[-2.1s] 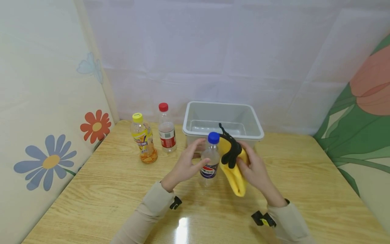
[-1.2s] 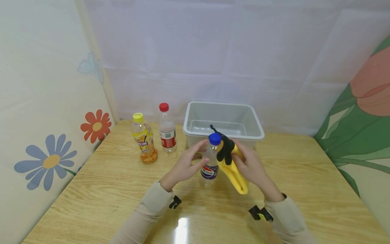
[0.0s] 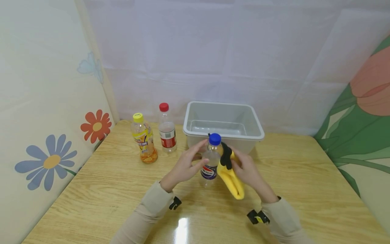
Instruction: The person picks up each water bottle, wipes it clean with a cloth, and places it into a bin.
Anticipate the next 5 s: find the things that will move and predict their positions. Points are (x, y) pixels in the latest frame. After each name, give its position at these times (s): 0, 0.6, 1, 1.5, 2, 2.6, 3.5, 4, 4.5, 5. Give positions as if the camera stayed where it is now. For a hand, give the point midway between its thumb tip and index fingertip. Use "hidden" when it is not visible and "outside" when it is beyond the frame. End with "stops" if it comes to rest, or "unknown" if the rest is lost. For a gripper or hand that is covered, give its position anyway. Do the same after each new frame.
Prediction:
yellow cloth with black trim: (230, 172) (227, 179) (226, 181) (225, 183) (226, 184) (230, 180) (232, 162) (228, 162) (227, 166) (226, 171)
right hand: (232, 155) (230, 160) (229, 163) (227, 165) (226, 166) (233, 164) (241, 150) (235, 149) (233, 151) (231, 155)

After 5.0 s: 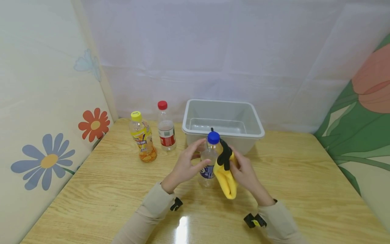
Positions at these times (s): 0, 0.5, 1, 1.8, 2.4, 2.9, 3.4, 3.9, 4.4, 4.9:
yellow cloth with black trim: (225, 170) (224, 176) (223, 180) (237, 179) (253, 184) (258, 192) stops
right hand: (231, 154) (229, 159) (227, 163) (242, 164) (258, 168) (257, 177) (252, 182) (246, 189) (251, 177) (265, 150)

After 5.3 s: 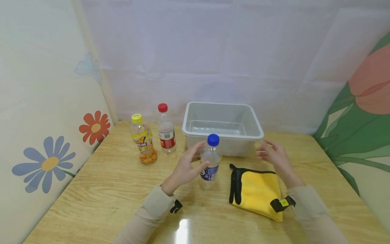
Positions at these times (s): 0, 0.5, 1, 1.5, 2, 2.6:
Pepsi bottle with blue cap: (210, 164) (210, 164) (212, 160) (213, 147) (214, 122) hidden
left hand: (211, 152) (211, 153) (212, 150) (214, 134) (213, 109) unknown

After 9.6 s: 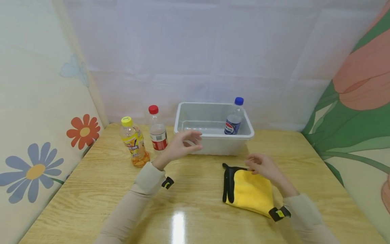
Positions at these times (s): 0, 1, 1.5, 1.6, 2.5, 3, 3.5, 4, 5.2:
yellow cloth with black trim: (248, 190) (248, 190) (248, 190) (248, 190) (248, 190) (248, 189) (248, 188) (248, 187) (250, 178)
orange drink bottle with yellow cap: (134, 144) (134, 144) (134, 144) (134, 144) (134, 144) (134, 143) (133, 144) (137, 148) (164, 153)
left hand: (205, 142) (170, 154) (150, 155) (148, 155) (125, 139) (131, 133) (133, 133) (138, 139) (166, 144)
right hand: (250, 161) (244, 193) (245, 193) (244, 193) (244, 193) (244, 189) (245, 184) (248, 181) (255, 170)

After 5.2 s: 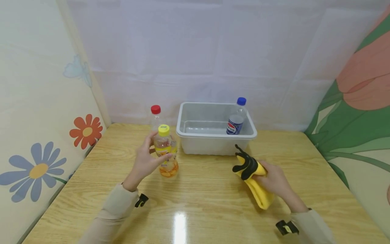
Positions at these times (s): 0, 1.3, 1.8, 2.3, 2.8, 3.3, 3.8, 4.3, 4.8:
yellow cloth with black trim: (253, 178) (250, 170) (248, 168) (248, 168) (245, 168) (237, 168) (230, 170) (228, 173) (226, 178)
orange drink bottle with yellow cap: (166, 152) (197, 156) (207, 161) (210, 165) stops
left hand: (168, 143) (202, 148) (212, 152) (215, 156) (211, 152) stops
right hand: (258, 170) (257, 164) (255, 163) (254, 162) (252, 163) (241, 159) (232, 159) (230, 163) (228, 167)

